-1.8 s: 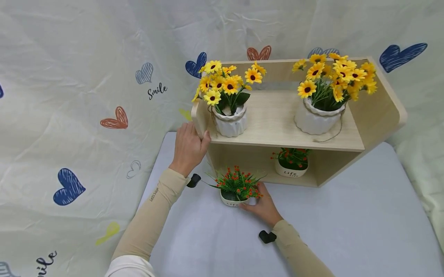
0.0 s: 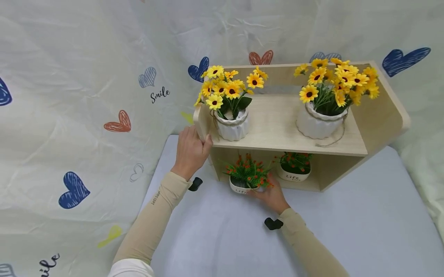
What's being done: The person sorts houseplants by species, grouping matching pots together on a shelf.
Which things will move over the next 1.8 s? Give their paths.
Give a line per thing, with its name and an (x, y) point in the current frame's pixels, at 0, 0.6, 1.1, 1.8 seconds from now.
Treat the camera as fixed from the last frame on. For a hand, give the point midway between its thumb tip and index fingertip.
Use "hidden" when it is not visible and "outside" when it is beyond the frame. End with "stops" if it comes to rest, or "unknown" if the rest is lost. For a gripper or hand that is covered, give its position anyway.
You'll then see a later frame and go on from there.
white pot with small orange flowers: (244, 178) (243, 171) (242, 169) hidden
right hand: (257, 179) (259, 173) (259, 168) unknown

